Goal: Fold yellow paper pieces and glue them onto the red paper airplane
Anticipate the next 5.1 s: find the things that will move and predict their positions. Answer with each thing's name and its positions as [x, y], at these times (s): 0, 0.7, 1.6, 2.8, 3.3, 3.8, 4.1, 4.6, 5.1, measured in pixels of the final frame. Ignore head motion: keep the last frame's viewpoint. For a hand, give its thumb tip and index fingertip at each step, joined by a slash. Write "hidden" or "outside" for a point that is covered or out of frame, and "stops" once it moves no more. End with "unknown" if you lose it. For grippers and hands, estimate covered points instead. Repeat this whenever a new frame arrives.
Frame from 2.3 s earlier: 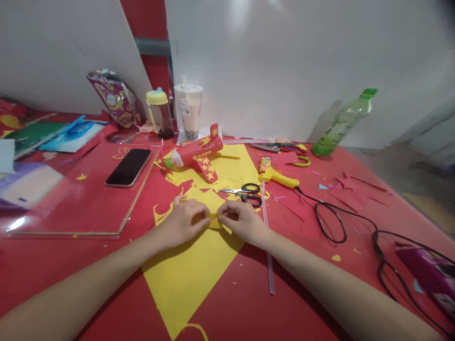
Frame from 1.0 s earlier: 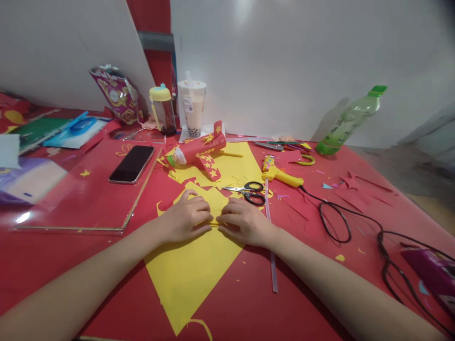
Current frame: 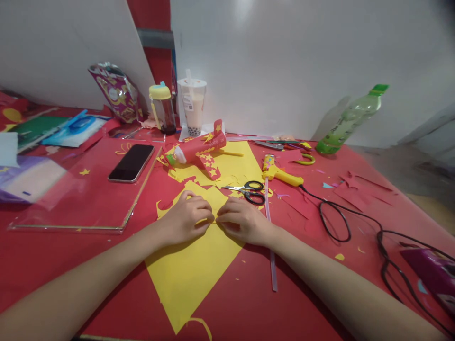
left hand: [210, 220]/[212, 223] [205, 220]/[213, 224] [210, 221]/[212, 227] [205, 227]/[206, 236] [210, 227]/[203, 236] [205, 222]/[207, 227] [200, 222]/[197, 231] [200, 222]/[196, 232] [215, 224]/[202, 222]
right hand: [221, 222]/[216, 226] [222, 223]/[219, 227] [223, 222]/[217, 220] [216, 223]/[221, 229] [229, 226]/[228, 229] [229, 223]/[230, 230] [226, 221]/[225, 226] [230, 221]/[224, 222] [217, 227]/[224, 219]

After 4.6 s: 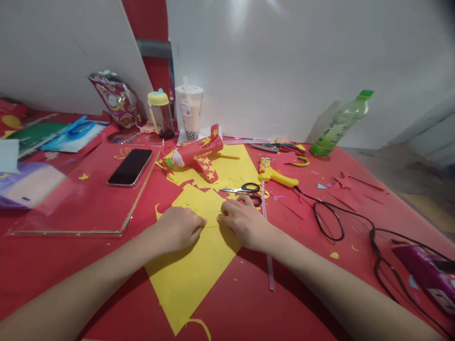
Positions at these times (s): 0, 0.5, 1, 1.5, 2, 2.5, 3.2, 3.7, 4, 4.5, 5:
left hand: [198, 224]/[194, 235] [212, 226]/[200, 225] [208, 221]/[203, 227] [215, 219]/[202, 227] [207, 215]/[204, 224] [208, 218]/[206, 220] [210, 227]/[204, 230] stops
right hand: [227, 222]/[222, 224] [215, 229]/[221, 221] [216, 221]/[219, 224] [221, 215]/[220, 220] [222, 218]/[214, 206] [219, 218]/[214, 215] [218, 222]/[217, 226] stops

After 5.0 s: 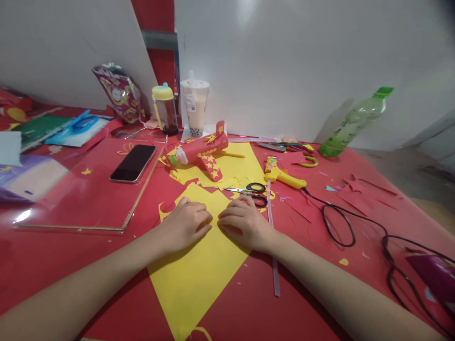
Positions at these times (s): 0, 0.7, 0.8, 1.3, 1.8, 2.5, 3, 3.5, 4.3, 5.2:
right hand: [221, 223]/[220, 227] [222, 224]/[221, 228] [222, 224]/[222, 228] [222, 223]/[223, 229] [218, 232]/[220, 231] [221, 224]/[228, 227] [222, 219]/[227, 225] [220, 223]/[226, 231] [222, 218]/[225, 234] [216, 232]/[212, 213]

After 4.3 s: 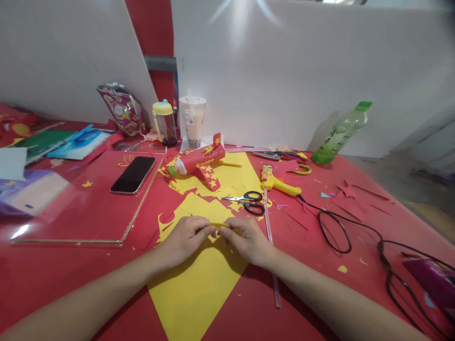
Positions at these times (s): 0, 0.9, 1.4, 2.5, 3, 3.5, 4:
left hand: [213, 226]/[211, 241] [207, 228]/[209, 234] [209, 222]/[208, 231] [199, 234]/[208, 240] [200, 238]/[207, 242] [208, 234]/[214, 234] [214, 230]/[208, 232]
right hand: [221, 227]/[224, 244] [215, 242]/[211, 223] [223, 227]/[218, 230] [229, 230]/[225, 219] [227, 234]/[221, 235] [229, 229]/[220, 227] [223, 229]/[219, 225]

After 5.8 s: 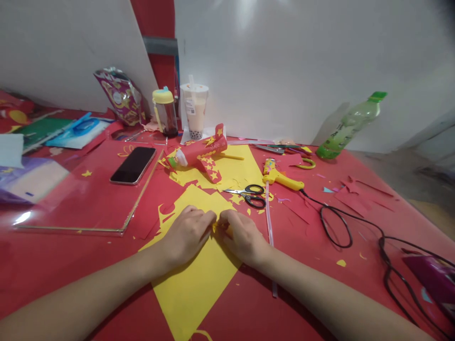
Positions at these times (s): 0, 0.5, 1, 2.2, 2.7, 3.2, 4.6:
small folded yellow paper piece: [215, 226] [216, 223] [216, 224] [215, 220] [218, 217] [217, 223] [213, 229]
right hand: [222, 226]/[222, 232] [224, 224]/[223, 234] [225, 224]/[220, 231] [221, 218]/[224, 219] [220, 217]/[222, 222] [221, 221]/[221, 227] [217, 230]/[215, 230]

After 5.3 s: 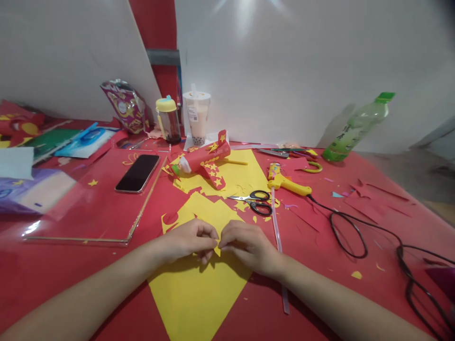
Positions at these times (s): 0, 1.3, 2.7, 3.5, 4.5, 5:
small folded yellow paper piece: [218, 248] [218, 245] [221, 235] [222, 228] [220, 238] [219, 235]
left hand: [216, 248]/[215, 254] [222, 239]/[213, 249] [221, 235]/[221, 243] [219, 228]/[221, 236] [226, 231]/[219, 245] [223, 227]/[219, 242]
right hand: [222, 245]/[222, 252] [219, 245]/[222, 244] [221, 233]/[225, 236] [226, 227]/[231, 239] [220, 239]/[220, 235] [225, 233]/[222, 238]

